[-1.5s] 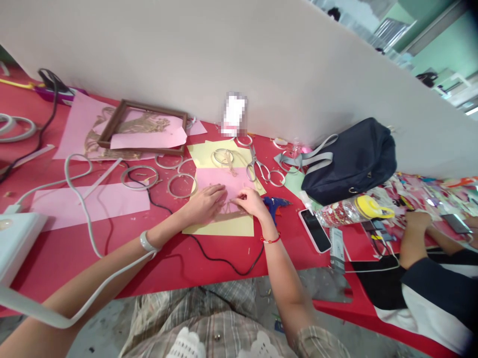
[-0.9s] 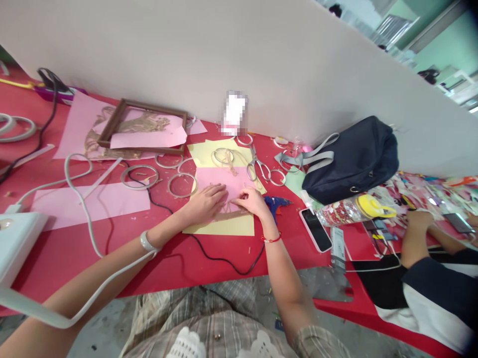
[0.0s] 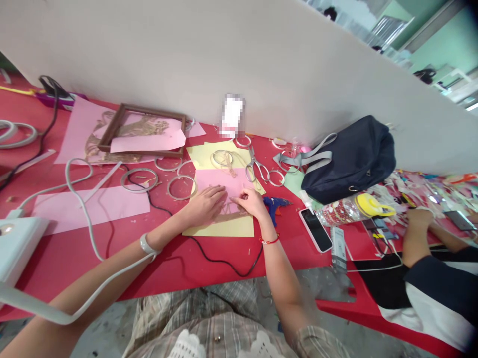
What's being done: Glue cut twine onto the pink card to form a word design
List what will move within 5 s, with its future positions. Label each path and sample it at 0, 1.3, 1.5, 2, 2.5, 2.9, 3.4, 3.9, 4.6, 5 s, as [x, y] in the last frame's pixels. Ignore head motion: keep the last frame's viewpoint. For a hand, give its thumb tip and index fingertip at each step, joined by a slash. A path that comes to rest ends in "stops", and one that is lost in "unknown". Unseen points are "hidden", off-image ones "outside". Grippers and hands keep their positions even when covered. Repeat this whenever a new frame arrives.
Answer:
white-handled scissors: [256, 164] [256, 164] [256, 164] [254, 162] [272, 157] [289, 154] [273, 215] [255, 217] [261, 220] [259, 222]
short piece of twine: [229, 203] [236, 201] [237, 198] [226, 196] [233, 192] [237, 195] [236, 197] stops
left hand: [222, 203]/[228, 195] [231, 216]/[236, 206] [228, 211]/[234, 201] [223, 193]/[227, 191] [237, 198]/[229, 192] [238, 198]/[233, 197] [233, 200]/[233, 200] [236, 201]/[230, 199] [232, 202]/[234, 202] [234, 199]/[232, 198]
right hand: [230, 198]/[240, 201] [230, 199]/[242, 201] [238, 191]/[244, 195] [250, 170]/[253, 169] [267, 163]/[272, 164] [281, 153]/[287, 162] [269, 225]/[282, 221] [252, 226]/[263, 219] [263, 231]/[273, 223] [260, 232]/[271, 226]

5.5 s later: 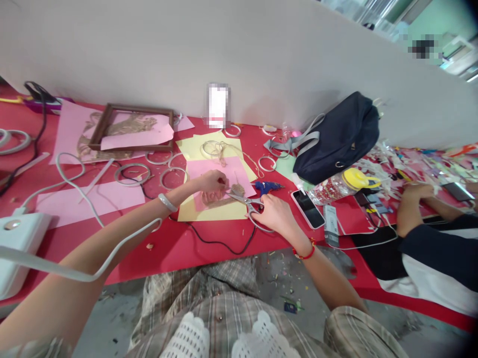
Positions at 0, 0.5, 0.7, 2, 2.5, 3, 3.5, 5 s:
white-handled scissors: [249, 204] [245, 202] [242, 203] [240, 202] [240, 203] [239, 202] [239, 201] [257, 169]
short piece of twine: [226, 186] [225, 185] [224, 186] [224, 187] [224, 187] [223, 186] [223, 186] [177, 142]
left hand: [225, 187]/[224, 188] [225, 187]/[222, 188] [225, 187]/[224, 188] [227, 187]/[227, 188] [225, 187]/[227, 188] [228, 188]/[228, 189] [229, 188]/[227, 189] [179, 143]/[175, 143]
right hand: [250, 212]/[260, 207] [243, 212]/[255, 206] [240, 211]/[251, 206] [236, 210]/[248, 210] [236, 210]/[248, 209] [235, 211]/[247, 210] [235, 210]/[247, 207] [256, 174]/[261, 179]

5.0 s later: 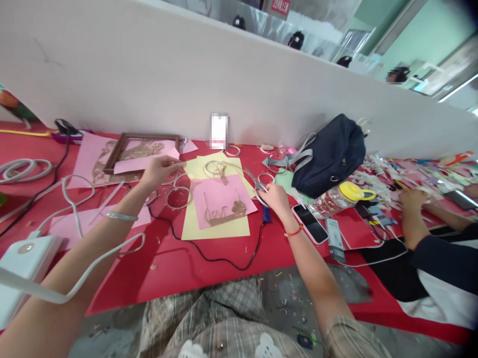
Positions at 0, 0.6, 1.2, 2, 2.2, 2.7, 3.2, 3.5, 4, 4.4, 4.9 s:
white-handled scissors: [258, 186] [255, 172] [255, 172] [253, 170] [252, 167] [285, 151] [302, 139] [285, 138] [249, 161] [246, 158] [246, 155]
left hand: [185, 165]/[181, 165] [199, 203]/[194, 198] [200, 215]/[201, 205] [201, 188]/[199, 188] [205, 180]/[205, 178] [222, 181]/[223, 179] [238, 175]/[238, 172] [238, 167]/[235, 170] [231, 137]/[224, 139] [233, 140]/[229, 141] [238, 139]/[234, 140]
right hand: [257, 190]/[262, 195] [225, 200]/[234, 198] [224, 204]/[236, 203] [253, 174]/[258, 174] [252, 174]/[255, 174] [278, 151]/[276, 161] [290, 139]/[284, 144] [277, 140]/[278, 146] [245, 167]/[255, 166] [242, 163]/[251, 163] [243, 160]/[251, 160]

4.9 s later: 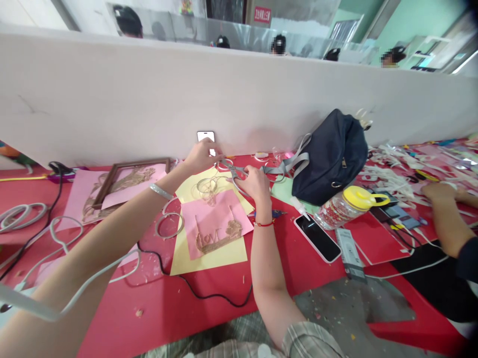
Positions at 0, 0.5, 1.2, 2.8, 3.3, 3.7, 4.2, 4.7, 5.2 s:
white-handled scissors: [234, 171] [232, 174] [241, 178] [233, 189] stops
blue hot glue gun: [275, 214] [275, 214] [275, 214] [234, 239] [227, 241] [226, 241] [228, 240] [230, 240] [246, 250]
short cut length of twine: hidden [222, 158] [206, 164] [192, 222] stops
left hand: [223, 156]/[221, 156] [224, 154]/[222, 155] [211, 164]/[207, 168] [191, 230]/[195, 225] [190, 229]/[193, 228] [191, 231]/[194, 228] stops
right hand: [231, 177]/[242, 175] [225, 175]/[243, 184] [240, 185]/[246, 184] [235, 242]/[234, 250] [226, 243]/[230, 252] [226, 243]/[230, 252] [229, 242]/[232, 253] [230, 241]/[234, 251] [246, 253]/[238, 259]

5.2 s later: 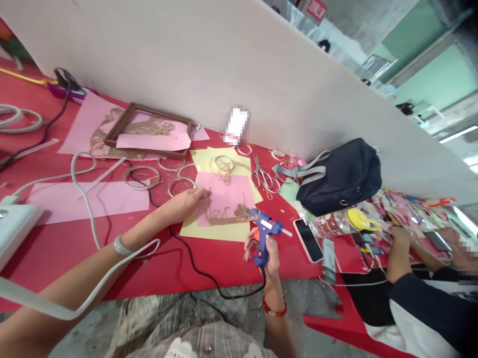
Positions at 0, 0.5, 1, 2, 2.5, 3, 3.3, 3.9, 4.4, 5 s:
blue hot glue gun: [265, 232] [248, 224] [248, 222] [263, 222] [269, 222] stops
short cut length of twine: [208, 193] [208, 193] [208, 193] [210, 192] [212, 200] [220, 212] [221, 215] [229, 210] stops
left hand: [208, 201]/[208, 199] [209, 201]/[209, 200] [209, 201]/[209, 200] [209, 199]/[208, 199] [212, 202]/[210, 200] [216, 214]/[212, 213] [217, 217]/[214, 217] [219, 216]/[222, 209] [220, 222]/[224, 212] [223, 228]/[230, 215]
right hand: [266, 234]/[250, 237] [247, 225]/[237, 235] [247, 224]/[238, 235] unknown

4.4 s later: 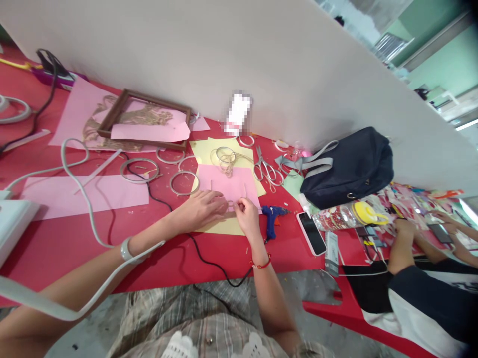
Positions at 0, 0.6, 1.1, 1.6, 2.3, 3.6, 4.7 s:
left hand: [222, 216]/[226, 205] [225, 222]/[232, 208] [224, 220]/[230, 210] [225, 225]/[233, 206] [226, 223]/[230, 205] [225, 223]/[231, 206] [203, 179]/[198, 190]
right hand: [235, 205]/[236, 208] [236, 205]/[236, 209] [236, 205]/[237, 208] [236, 205]/[239, 206] [236, 205]/[239, 206] [236, 204]/[238, 206] [253, 169]/[251, 167]

